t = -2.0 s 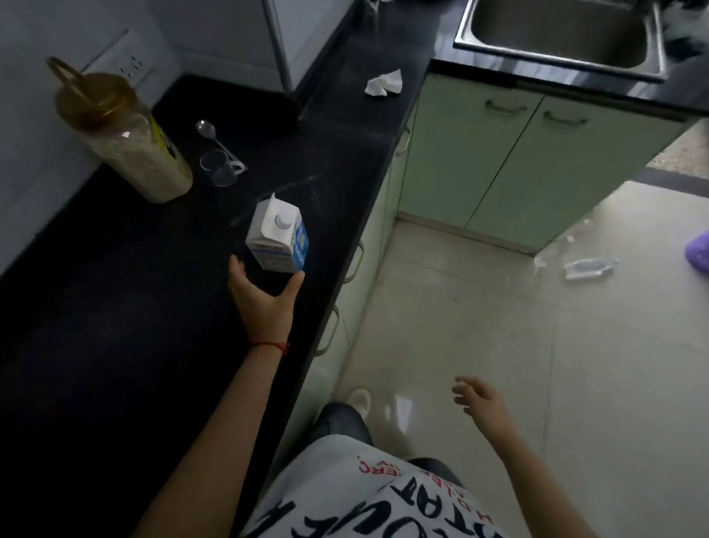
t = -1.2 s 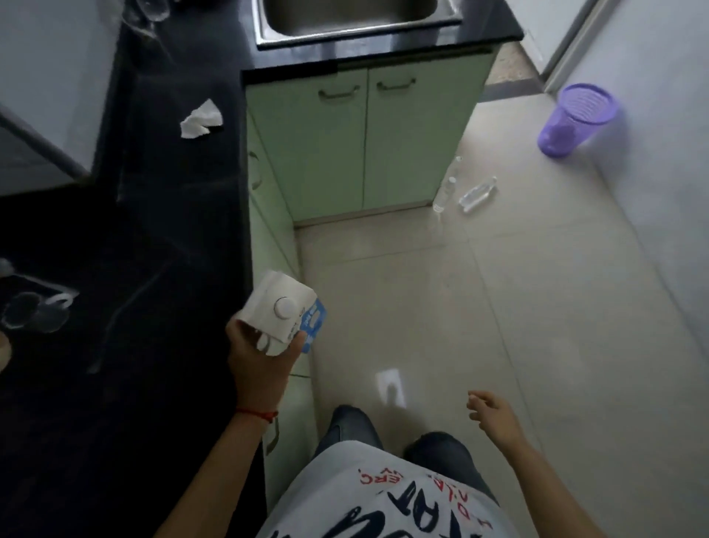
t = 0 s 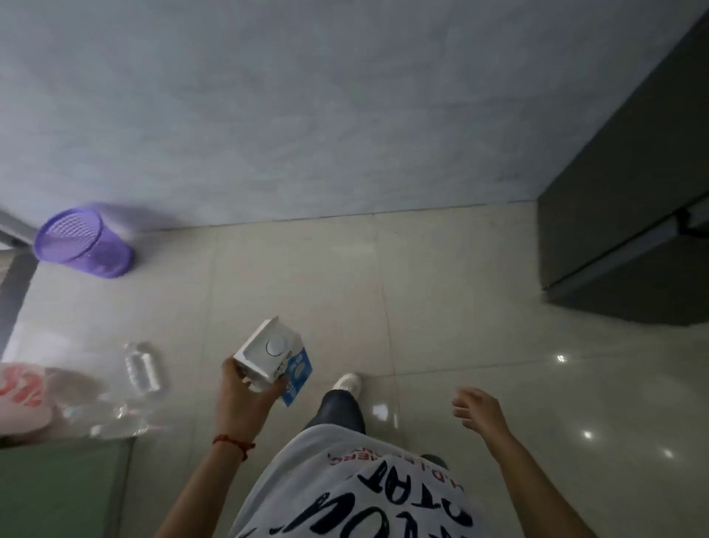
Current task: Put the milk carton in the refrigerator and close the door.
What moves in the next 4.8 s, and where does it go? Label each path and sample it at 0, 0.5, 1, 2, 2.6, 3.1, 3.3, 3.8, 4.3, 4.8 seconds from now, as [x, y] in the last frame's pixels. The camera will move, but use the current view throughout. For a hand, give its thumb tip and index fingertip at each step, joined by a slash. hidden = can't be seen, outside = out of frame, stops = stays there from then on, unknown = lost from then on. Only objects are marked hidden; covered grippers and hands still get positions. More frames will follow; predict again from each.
white and blue milk carton: [275, 359] [435, 214] [582, 168] outside outside outside outside hidden hidden hidden
grey upper refrigerator door: [698, 213] [698, 213] [698, 213] outside outside outside outside hidden hidden hidden
left hand: [285, 379]/[254, 358] [428, 232]/[416, 201] [570, 188]/[559, 157] outside outside outside outside unknown
right hand: [459, 392]/[454, 392] [521, 394]/[514, 397] [658, 287]/[648, 285] outside outside outside outside unknown

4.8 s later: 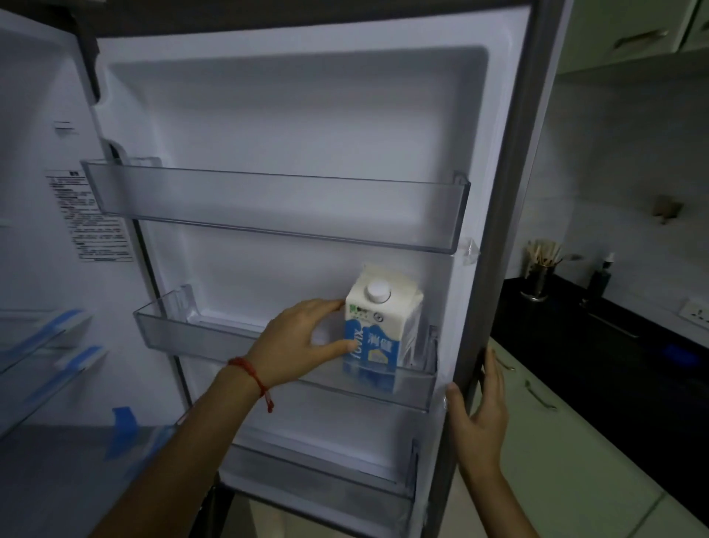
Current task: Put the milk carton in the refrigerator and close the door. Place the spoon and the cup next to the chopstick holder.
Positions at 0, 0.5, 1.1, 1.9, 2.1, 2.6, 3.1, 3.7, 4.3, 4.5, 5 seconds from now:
white and blue milk carton: [382, 327] [369, 351] [369, 351] [369, 351] hidden hidden hidden hidden hidden hidden hidden
grey upper refrigerator door: [316, 261] [318, 274] [284, 338] outside outside [155, 393] stops
left hand: [363, 343]/[354, 301] [319, 374]/[319, 357] outside/[71, 470] unknown
right hand: [451, 382]/[487, 337] [460, 416]/[484, 364] outside/[447, 508] unknown

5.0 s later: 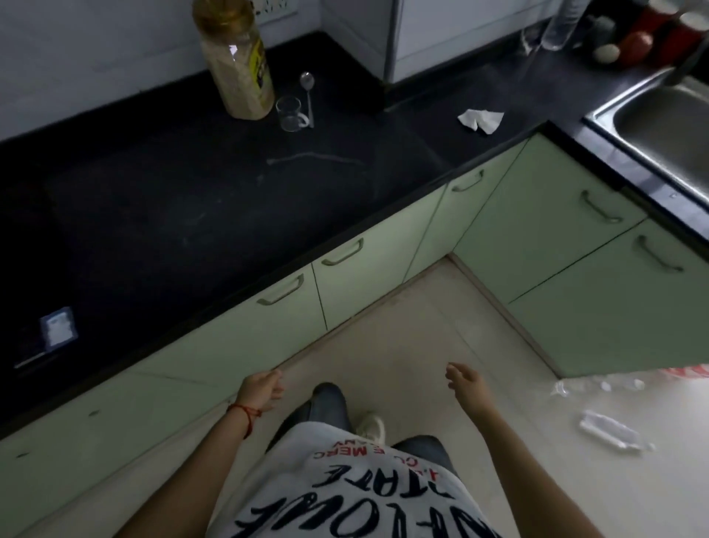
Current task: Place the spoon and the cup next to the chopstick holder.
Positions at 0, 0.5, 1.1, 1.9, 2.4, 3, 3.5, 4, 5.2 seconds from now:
long metal spoon: [309, 98] [309, 98] [309, 98] [307, 114] [332, 126] [315, 146] [259, 339] [158, 535] outside
small clear glass cup: [291, 114] [291, 114] [291, 114] [291, 114] [290, 109] [264, 149] [250, 465] outside hidden
left hand: [281, 372]/[285, 380] [300, 318]/[305, 324] [306, 296]/[309, 301] [293, 120]/[285, 121] [303, 98]/[274, 102] [281, 137]/[251, 135] [259, 433]/[222, 477] outside unknown
right hand: [445, 368]/[444, 369] [433, 271]/[431, 274] [348, 109]/[341, 108] [311, 76]/[306, 78] [320, 89]/[314, 89] [293, 106]/[288, 109] [209, 315]/[198, 320] outside outside

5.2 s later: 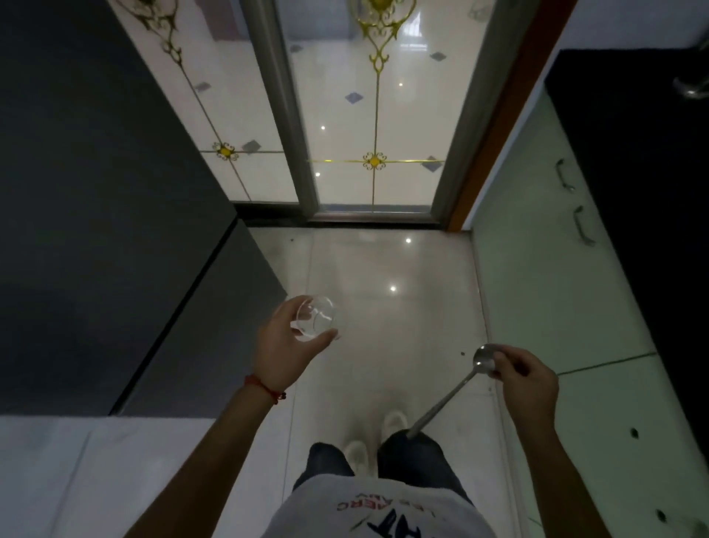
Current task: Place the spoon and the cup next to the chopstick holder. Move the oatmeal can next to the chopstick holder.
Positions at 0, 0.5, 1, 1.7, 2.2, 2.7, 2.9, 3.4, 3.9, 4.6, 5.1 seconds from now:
long metal spoon: [456, 388] [490, 228] [524, 128] [658, 91] outside outside outside outside stops
small clear glass cup: [315, 318] [366, 189] [425, 91] [608, 8] [653, 14] [668, 2] outside [667, 16] [684, 39] stops
left hand: [334, 331]/[316, 300] [373, 205]/[358, 186] [427, 114]/[423, 93] [604, 37]/[606, 22] [639, 44]/[651, 23] [664, 27]/[662, 20] [666, 17]/[662, 19] [664, 35]/[655, 43] [675, 64]/[673, 59] [661, 72]/[672, 56] [682, 126]/[696, 131]
right hand: [495, 356]/[490, 345] [525, 195]/[523, 190] [559, 109]/[559, 86] outside outside outside outside [707, 63]/outside [660, 104]/[685, 108] [669, 101]/[691, 105] [666, 185]/[690, 202]

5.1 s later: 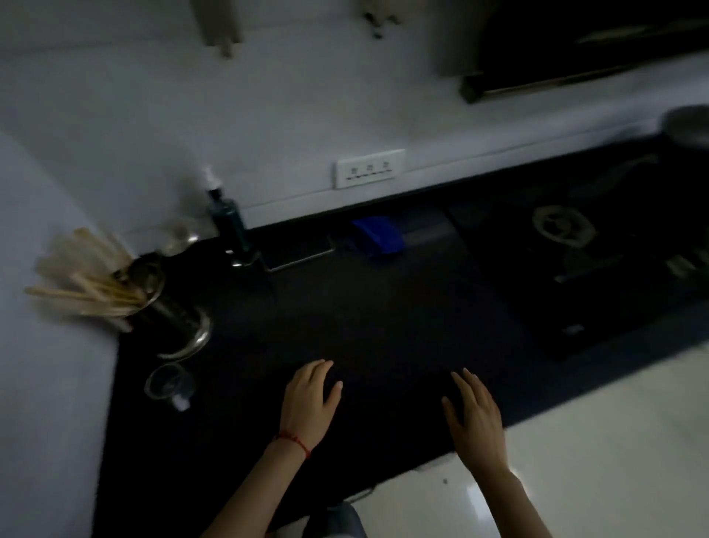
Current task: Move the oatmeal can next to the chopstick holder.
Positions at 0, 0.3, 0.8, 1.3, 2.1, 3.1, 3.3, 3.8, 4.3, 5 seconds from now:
left hand: [339, 377]/[331, 356] [526, 433]/[505, 408] [701, 528]/[679, 503] outside outside outside outside outside outside outside
right hand: [442, 399]/[452, 372] [644, 535]/[660, 512] outside outside outside outside outside outside outside outside

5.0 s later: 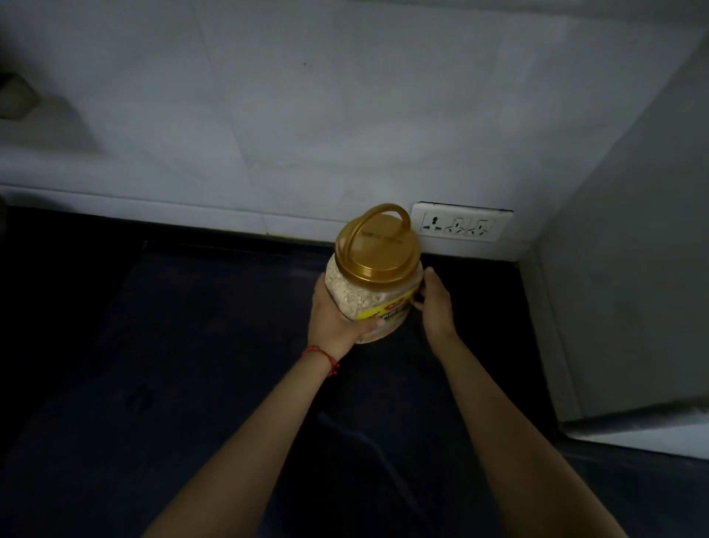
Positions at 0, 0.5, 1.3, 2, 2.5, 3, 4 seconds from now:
oatmeal jar with gold lid: [374, 283] [374, 298] outside hidden hidden hidden outside
left hand: [386, 321]/[336, 269] [389, 328]/[338, 282] outside unknown
right hand: [425, 268]/[405, 270] [406, 294]/[414, 278] outside unknown

